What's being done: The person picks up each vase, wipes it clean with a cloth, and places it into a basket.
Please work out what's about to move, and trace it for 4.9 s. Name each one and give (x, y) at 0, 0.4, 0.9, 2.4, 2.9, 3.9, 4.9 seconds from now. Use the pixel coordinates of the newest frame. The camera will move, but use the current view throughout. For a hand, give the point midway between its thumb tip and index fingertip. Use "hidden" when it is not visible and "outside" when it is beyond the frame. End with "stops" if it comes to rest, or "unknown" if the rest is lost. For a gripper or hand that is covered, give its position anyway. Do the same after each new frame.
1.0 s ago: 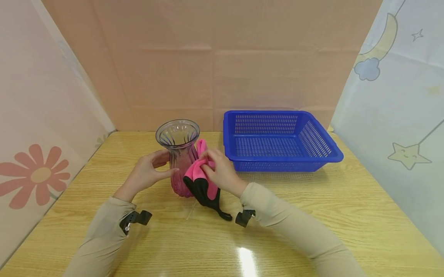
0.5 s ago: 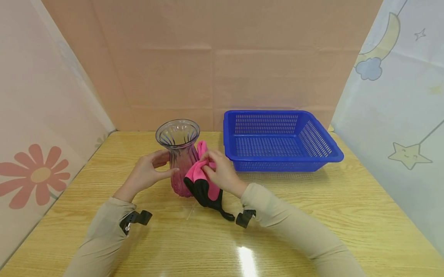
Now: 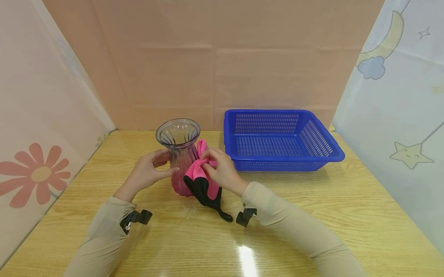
pink and black cloth: (204, 181) (201, 176) (198, 170) (198, 163) (197, 168) (200, 177) (204, 183)
right hand: (204, 164) (202, 159) (201, 152) (203, 146) (199, 150) (200, 161) (204, 166)

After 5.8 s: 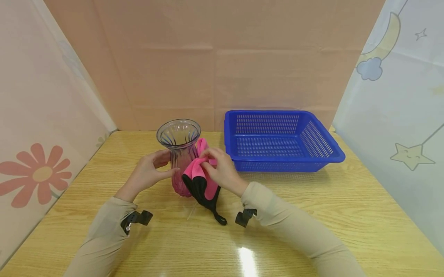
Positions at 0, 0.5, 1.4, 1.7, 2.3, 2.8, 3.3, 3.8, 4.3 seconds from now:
pink and black cloth: (202, 179) (199, 170) (202, 155) (202, 156) (203, 159) (201, 165) (200, 173) (203, 178) (205, 181)
right hand: (203, 163) (202, 152) (209, 137) unknown

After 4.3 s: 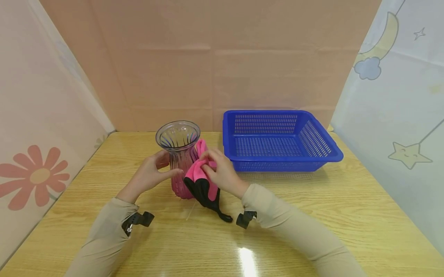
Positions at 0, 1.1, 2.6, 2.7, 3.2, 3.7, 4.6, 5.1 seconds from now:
pink and black cloth: (203, 182) (203, 180) (201, 161) (201, 160) (200, 160) (199, 166) (198, 174) (201, 178)
right hand: (203, 165) (203, 163) (207, 143) (207, 141) (207, 141) (203, 148) (199, 157) (201, 162)

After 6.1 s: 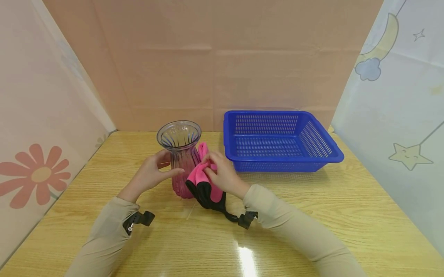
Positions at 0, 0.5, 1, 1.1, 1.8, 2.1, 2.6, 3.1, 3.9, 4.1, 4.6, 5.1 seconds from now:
pink and black cloth: (206, 185) (206, 184) (202, 178) (201, 176) (201, 162) (203, 160) (204, 157) (204, 159) (202, 167) (201, 170) (202, 173) (203, 176)
right hand: (206, 168) (206, 167) (203, 159) (202, 157) (207, 144) (209, 141) (211, 139) (210, 142) (205, 149) (203, 152) (202, 155) (202, 159)

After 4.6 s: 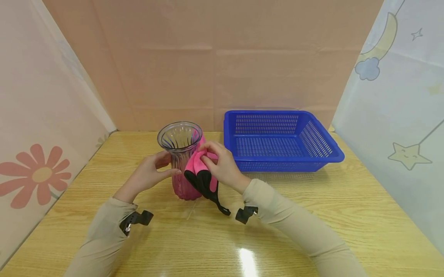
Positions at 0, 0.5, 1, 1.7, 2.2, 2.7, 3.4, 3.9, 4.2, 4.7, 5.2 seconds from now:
pink and black cloth: (203, 173) (204, 175) (205, 178) (207, 182) (207, 181) (204, 174) (203, 164) (205, 157) (204, 160) (202, 166) (202, 171)
right hand: (202, 155) (202, 158) (205, 161) (207, 165) (208, 165) (205, 157) (207, 147) (211, 140) (210, 142) (205, 149) (203, 154)

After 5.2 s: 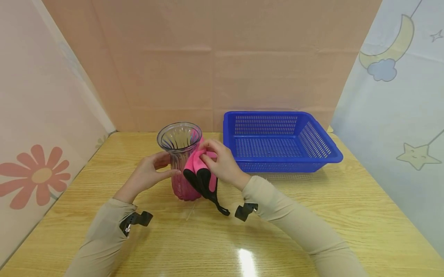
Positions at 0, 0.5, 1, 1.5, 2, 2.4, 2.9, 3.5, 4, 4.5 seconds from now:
pink and black cloth: (201, 172) (203, 176) (204, 178) (205, 181) (206, 180) (204, 176) (202, 169) (203, 161) (204, 155) (203, 156)
right hand: (202, 155) (203, 159) (204, 162) (206, 164) (206, 164) (204, 160) (204, 152) (208, 144) (211, 138) (209, 140)

